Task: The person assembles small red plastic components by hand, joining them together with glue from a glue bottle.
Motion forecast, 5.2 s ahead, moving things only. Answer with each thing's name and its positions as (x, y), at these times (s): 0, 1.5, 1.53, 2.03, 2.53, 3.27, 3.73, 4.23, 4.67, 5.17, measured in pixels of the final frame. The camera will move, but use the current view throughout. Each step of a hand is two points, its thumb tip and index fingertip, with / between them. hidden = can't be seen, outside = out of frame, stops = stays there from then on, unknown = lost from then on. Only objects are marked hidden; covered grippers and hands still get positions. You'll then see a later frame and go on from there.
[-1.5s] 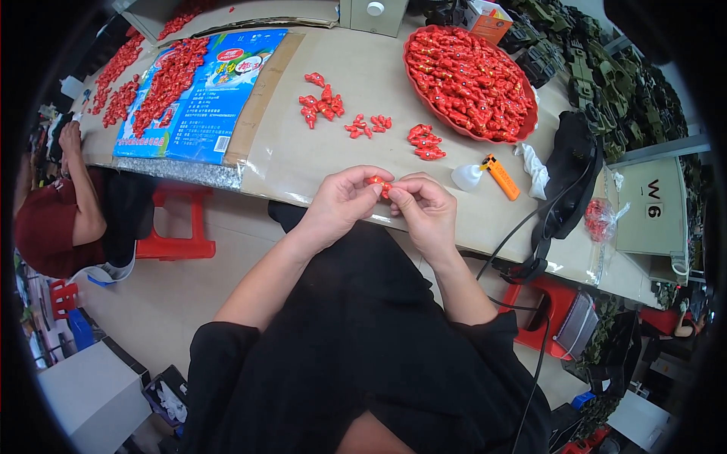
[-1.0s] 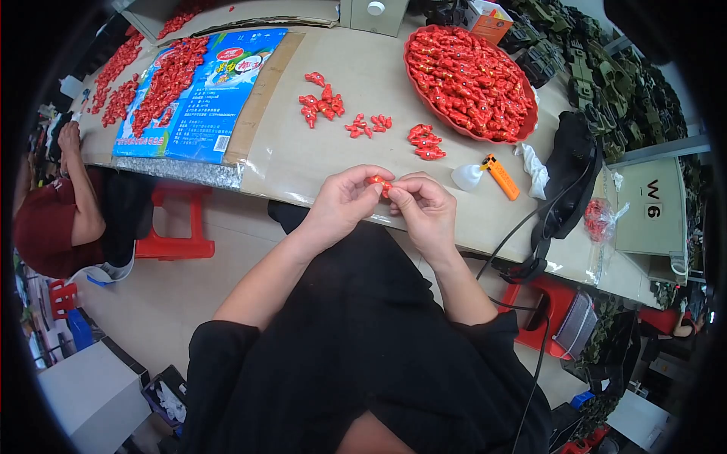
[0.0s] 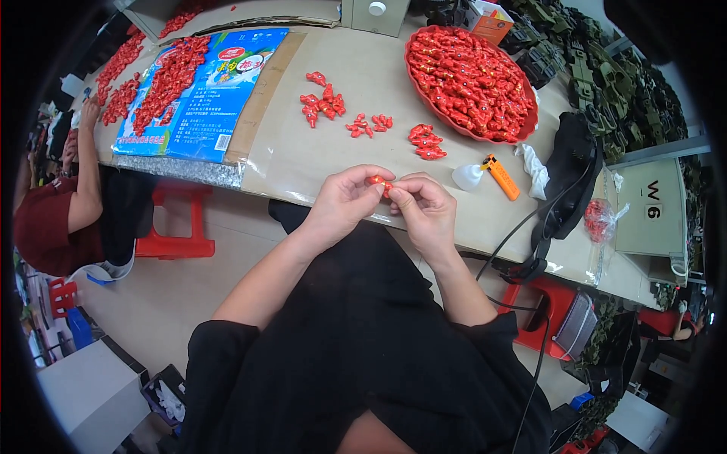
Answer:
left hand: (383, 188)/(394, 181) (382, 191)/(394, 185) (381, 192)/(393, 186) (383, 191)/(395, 185) (377, 185)/(386, 167) (378, 179)/(392, 181) (384, 188)/(395, 181) (385, 186)/(392, 185) stops

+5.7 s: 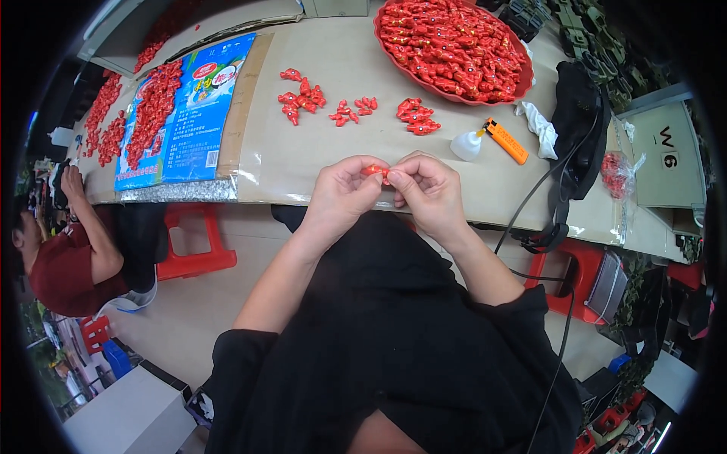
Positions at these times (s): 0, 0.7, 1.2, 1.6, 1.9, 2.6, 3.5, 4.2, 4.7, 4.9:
white glue bottle with yellow nozzle: (467, 145) (467, 145) (467, 145) (467, 145) (467, 145) (467, 145) (450, 145) (432, 154) (430, 161) (428, 160)
red plastic toy figure body: (377, 173) (378, 175) (376, 176) (379, 173) (378, 170) (430, 131) (419, 132) stops
red plastic toy figure body: (291, 113) (291, 113) (291, 113) (291, 113) (291, 113) (291, 113) (339, 146) (361, 148) stops
left hand: (382, 178)/(391, 171) (379, 180)/(390, 172) (379, 183)/(390, 173) (370, 173)/(384, 159) (376, 176)/(383, 157) (424, 138)/(428, 125) (353, 156)/(336, 138) (375, 161)/(358, 144) stops

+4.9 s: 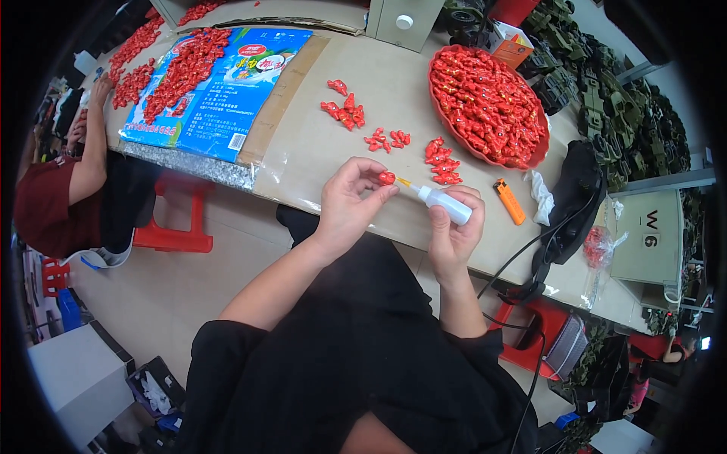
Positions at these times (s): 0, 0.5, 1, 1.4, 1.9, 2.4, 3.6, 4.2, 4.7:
white glue bottle with yellow nozzle: (446, 204) (445, 205) (447, 204) (452, 201) (457, 192) (447, 198) (444, 200) (453, 197) (461, 204)
left hand: (396, 190)/(385, 172) (395, 191)/(384, 173) (393, 189)/(382, 171) (391, 188)/(386, 166) (377, 172)/(392, 170) (373, 169)/(392, 174) (373, 170)/(390, 174) (373, 173)/(387, 171) (378, 180)/(380, 160)
right hand: (434, 207)/(452, 196) (435, 208)/(451, 195) (435, 205)/(452, 196) (444, 201)/(457, 191) (458, 193)/(463, 179) (440, 200)/(450, 188) (435, 202)/(447, 192) (443, 198)/(456, 188) (459, 207)/(469, 193)

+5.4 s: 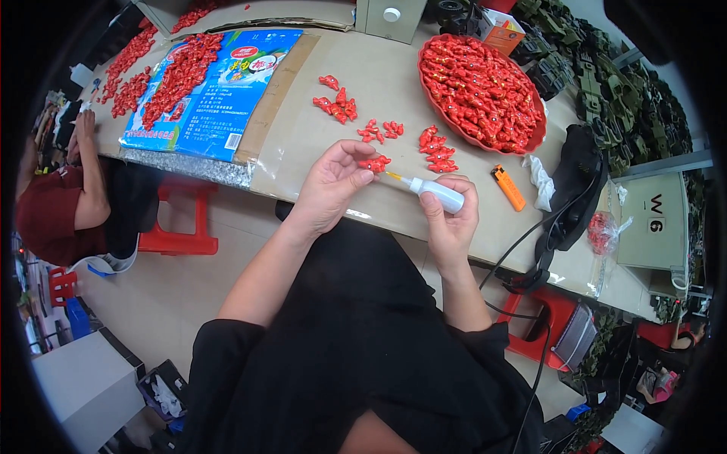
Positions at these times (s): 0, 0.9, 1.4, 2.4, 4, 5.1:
white glue bottle with yellow nozzle: (437, 194) (480, 181) stops
red plastic toy figure body: (374, 163) (362, 160) (363, 161) (385, 176) (399, 200) (397, 199)
tiny red plastic limb piece: hidden hidden hidden (420, 181) (407, 201) (406, 200)
left hand: (374, 174)/(374, 150) (350, 157)/(363, 151) (350, 158)/(361, 153) (372, 168)/(385, 165) (387, 191)/(398, 190) (391, 197)/(396, 191)
right hand: (427, 195)/(440, 186) (476, 187)/(499, 176) (404, 148)/(400, 126) (432, 183)/(425, 182) (413, 206)/(413, 204) (414, 205)/(417, 202)

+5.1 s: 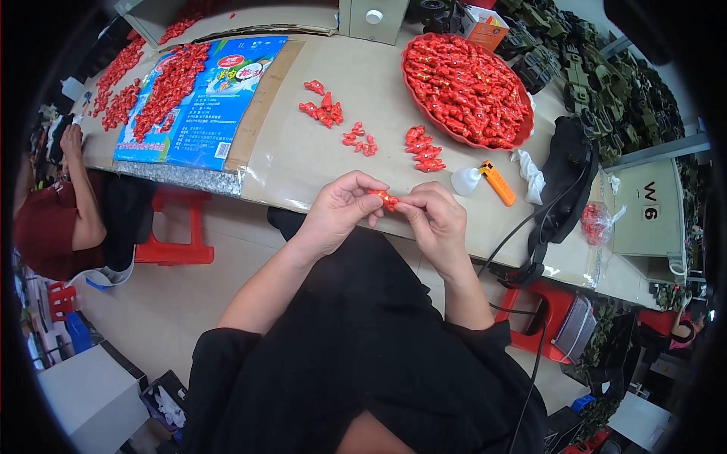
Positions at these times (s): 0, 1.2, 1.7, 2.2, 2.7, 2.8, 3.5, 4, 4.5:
left hand: (380, 198)/(385, 192) (387, 198)/(399, 194) stops

